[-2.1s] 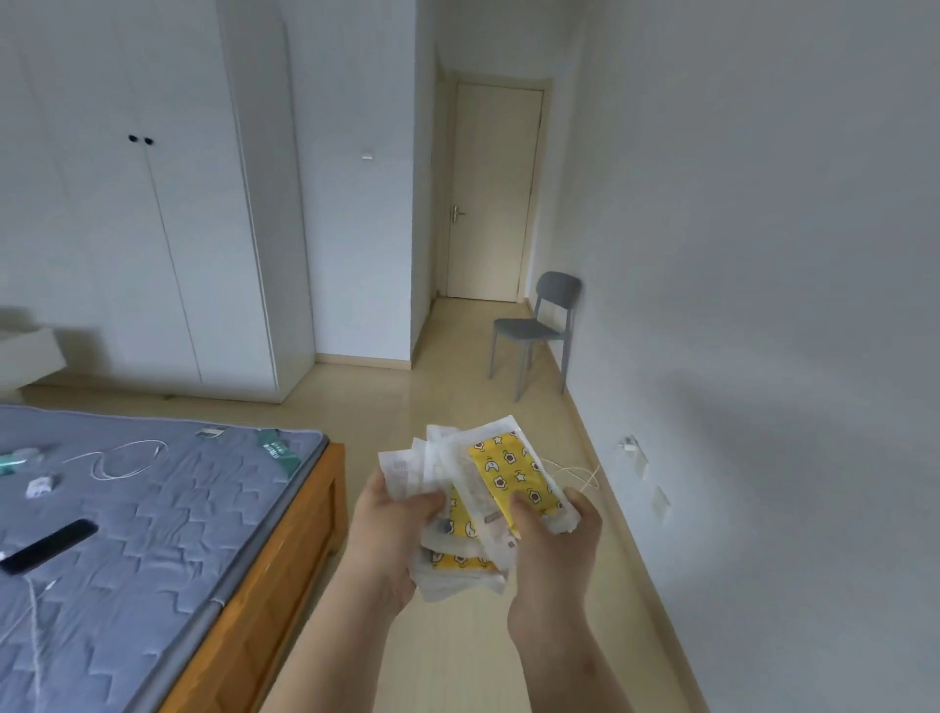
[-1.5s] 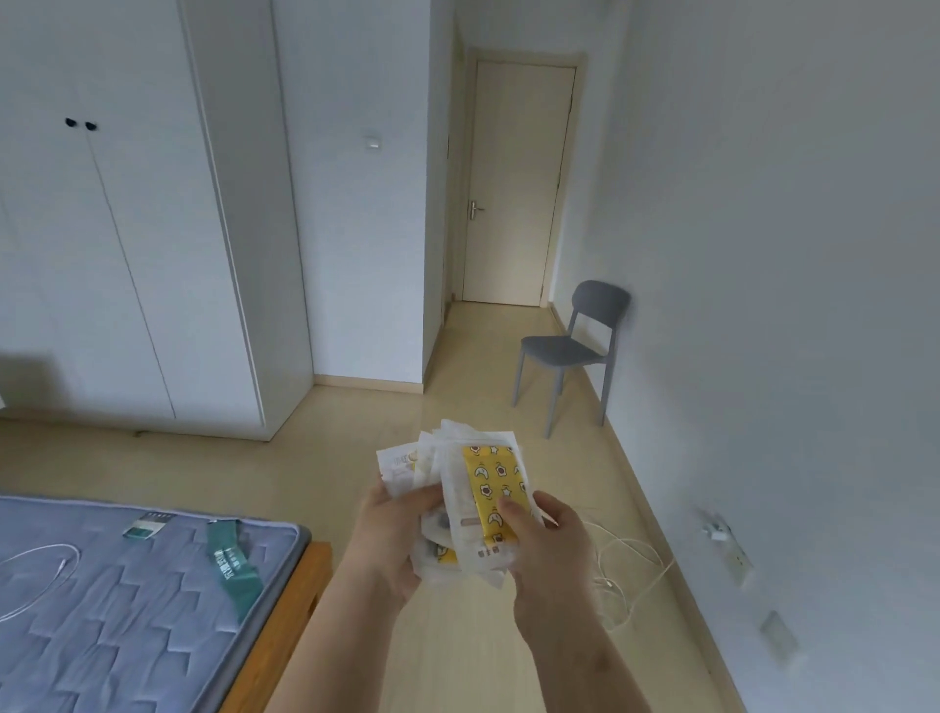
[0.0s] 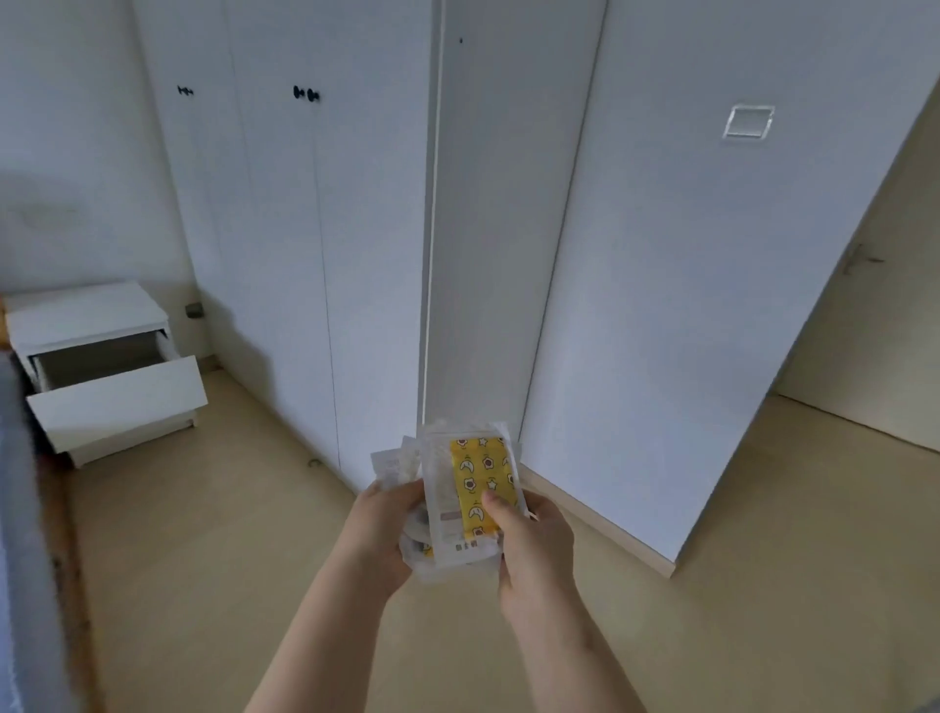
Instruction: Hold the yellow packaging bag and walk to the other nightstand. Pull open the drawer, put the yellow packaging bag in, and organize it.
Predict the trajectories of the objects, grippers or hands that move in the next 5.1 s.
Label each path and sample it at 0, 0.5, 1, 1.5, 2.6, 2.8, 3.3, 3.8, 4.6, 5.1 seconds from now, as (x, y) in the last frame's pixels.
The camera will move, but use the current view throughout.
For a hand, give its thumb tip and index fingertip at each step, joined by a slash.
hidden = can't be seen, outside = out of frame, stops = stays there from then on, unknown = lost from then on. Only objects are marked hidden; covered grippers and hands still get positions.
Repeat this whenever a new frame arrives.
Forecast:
stack of yellow and white packets: (455, 500) (334, 382) (137, 318) (61, 297) (9, 325) (22, 336) (56, 384) (69, 405) stops
left hand: (436, 490)/(447, 496) (315, 383)/(324, 375) (104, 313)/(110, 313) (37, 295)/(34, 291) outside (9, 337)/(6, 337) (44, 386)/(34, 396) (45, 408)/(36, 415) (63, 412)/(42, 402) (55, 414)/(36, 406)
right hand: (477, 498)/(491, 492) (355, 373)/(361, 373) (165, 314)/(166, 316) (86, 293)/(88, 295) (28, 319)/(31, 319) (40, 331)/(42, 332) (67, 377)/(66, 378) (87, 401)/(86, 402) (74, 404)/(84, 394) (67, 408)/(78, 399)

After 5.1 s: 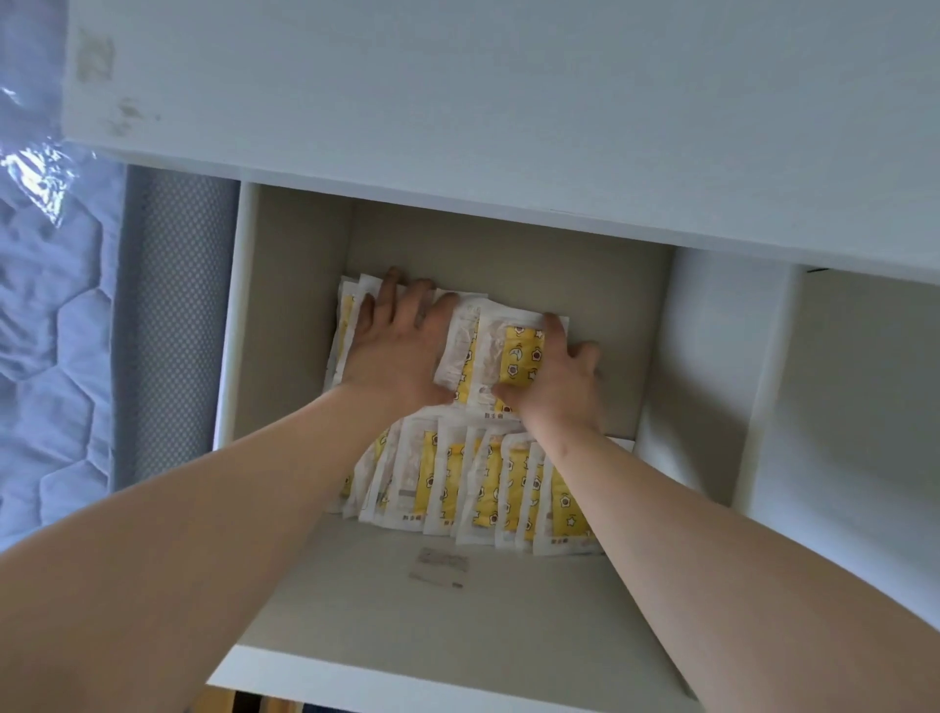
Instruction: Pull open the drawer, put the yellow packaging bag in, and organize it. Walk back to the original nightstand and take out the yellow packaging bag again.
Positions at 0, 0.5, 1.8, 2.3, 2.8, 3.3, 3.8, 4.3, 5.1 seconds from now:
stack of yellow and white packets: (493, 357) (486, 399) hidden hidden hidden hidden hidden hidden hidden
left hand: (458, 387)/(451, 282) (442, 440)/(434, 330) unknown
right hand: (494, 376)/(547, 309) (485, 420)/(550, 363) unknown

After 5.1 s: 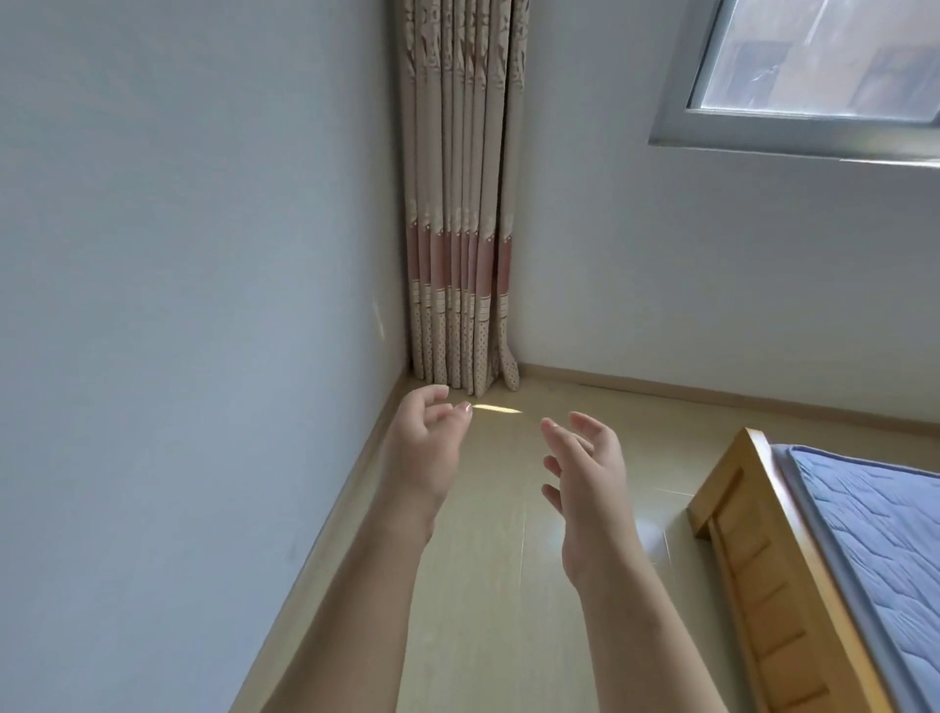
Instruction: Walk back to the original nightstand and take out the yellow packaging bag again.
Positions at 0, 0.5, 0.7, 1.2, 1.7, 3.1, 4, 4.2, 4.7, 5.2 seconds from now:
left hand: (463, 398)/(454, 381) (582, 285)/(578, 281) (629, 248)/(626, 244) (698, 221)/(697, 219) (800, 231)/(802, 231) outside outside outside outside outside
right hand: (546, 419)/(562, 408) (628, 296)/(639, 300) (673, 251)/(682, 253) (730, 226)/(739, 230) (821, 235)/(832, 244) outside outside outside outside outside

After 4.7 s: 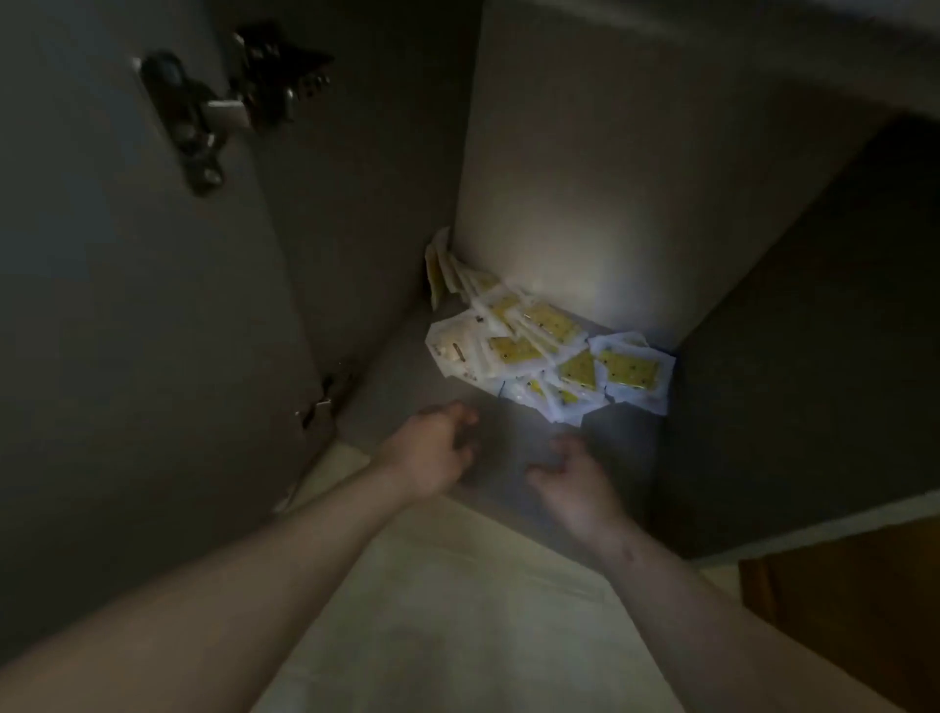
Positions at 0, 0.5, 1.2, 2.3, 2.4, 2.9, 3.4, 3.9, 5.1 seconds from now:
bunch of yellow and white packets: (566, 382) (574, 383) (555, 393) (486, 413) (479, 425) (483, 422) (490, 437) (489, 431) (484, 463)
left hand: (475, 441)/(474, 409) (493, 476)/(489, 436) (474, 464)/(475, 415) (462, 470)/(461, 406) (464, 478)/(462, 412) (460, 473)/(475, 418) (437, 485)/(456, 442) (464, 461)/(474, 405) (443, 478)/(462, 458)
right hand: (520, 465)/(540, 442) (549, 425)/(562, 381) (496, 456)/(526, 419) (475, 480)/(494, 432) (465, 509)/(467, 456) (510, 436)/(536, 400) (506, 490)/(527, 425) (514, 410)/(525, 391) (498, 498)/(504, 453)

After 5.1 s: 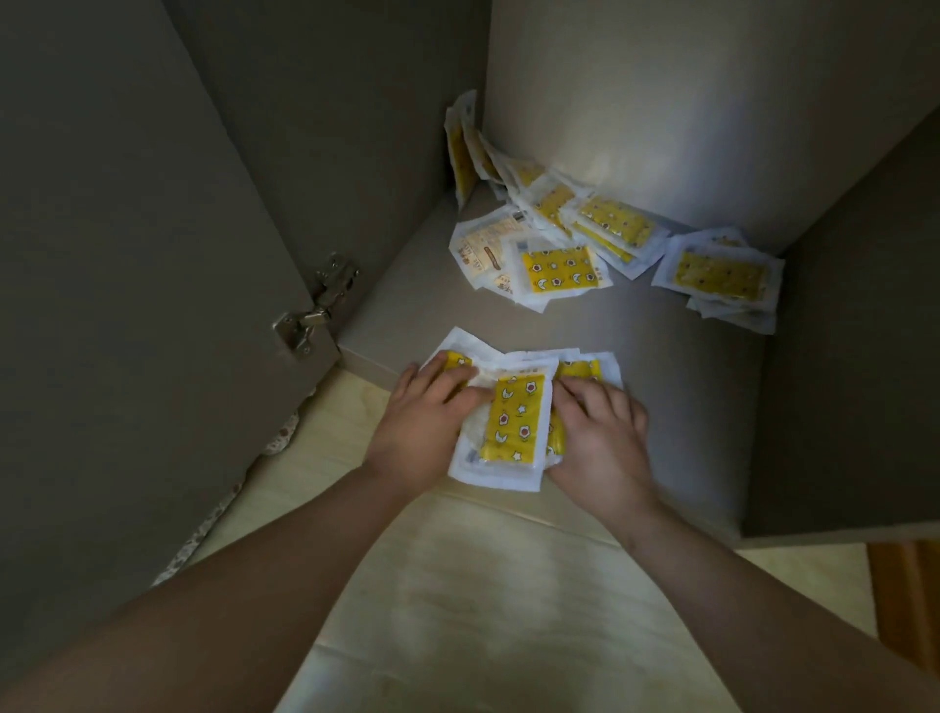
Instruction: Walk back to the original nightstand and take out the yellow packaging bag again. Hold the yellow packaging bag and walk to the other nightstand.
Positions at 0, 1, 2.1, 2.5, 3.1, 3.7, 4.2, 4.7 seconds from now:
bunch of yellow and white packets: (514, 412) (458, 404) hidden hidden hidden hidden hidden hidden
left hand: (450, 427)/(482, 398) (382, 391)/(388, 444) unknown
right hand: (537, 458)/(546, 390) (499, 382)/(499, 387) unknown

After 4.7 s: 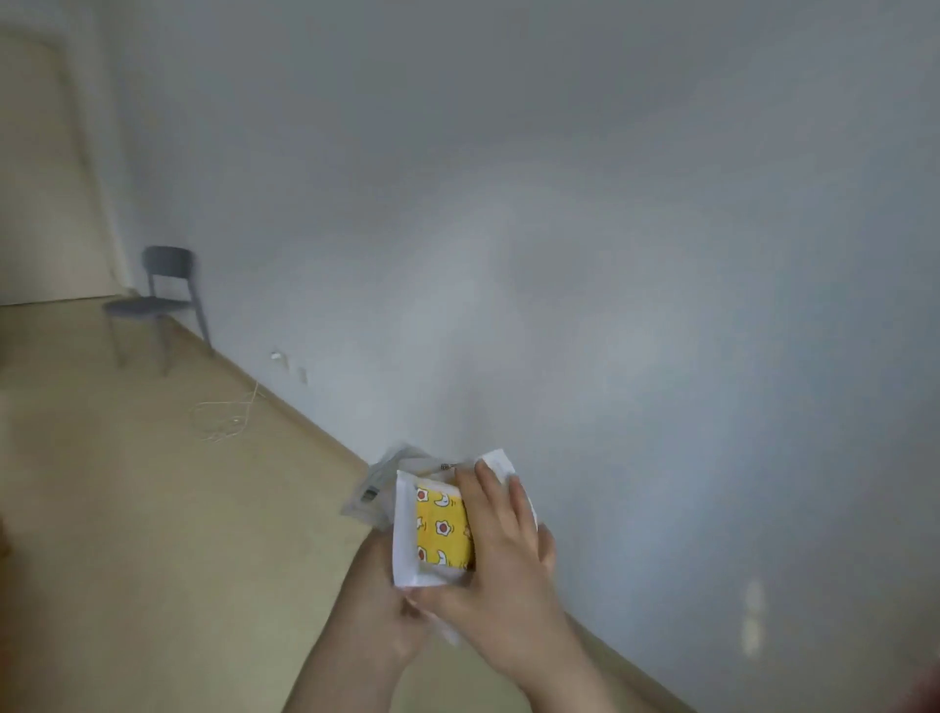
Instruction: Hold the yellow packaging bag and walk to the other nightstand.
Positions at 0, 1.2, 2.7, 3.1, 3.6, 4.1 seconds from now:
bunch of yellow and white packets: (438, 522) (143, 328) outside outside outside outside
left hand: (414, 537)/(428, 528) (138, 326)/(141, 316) outside outside outside outside
right hand: (407, 598)/(453, 446) (148, 322)/(169, 316) outside outside outside outside

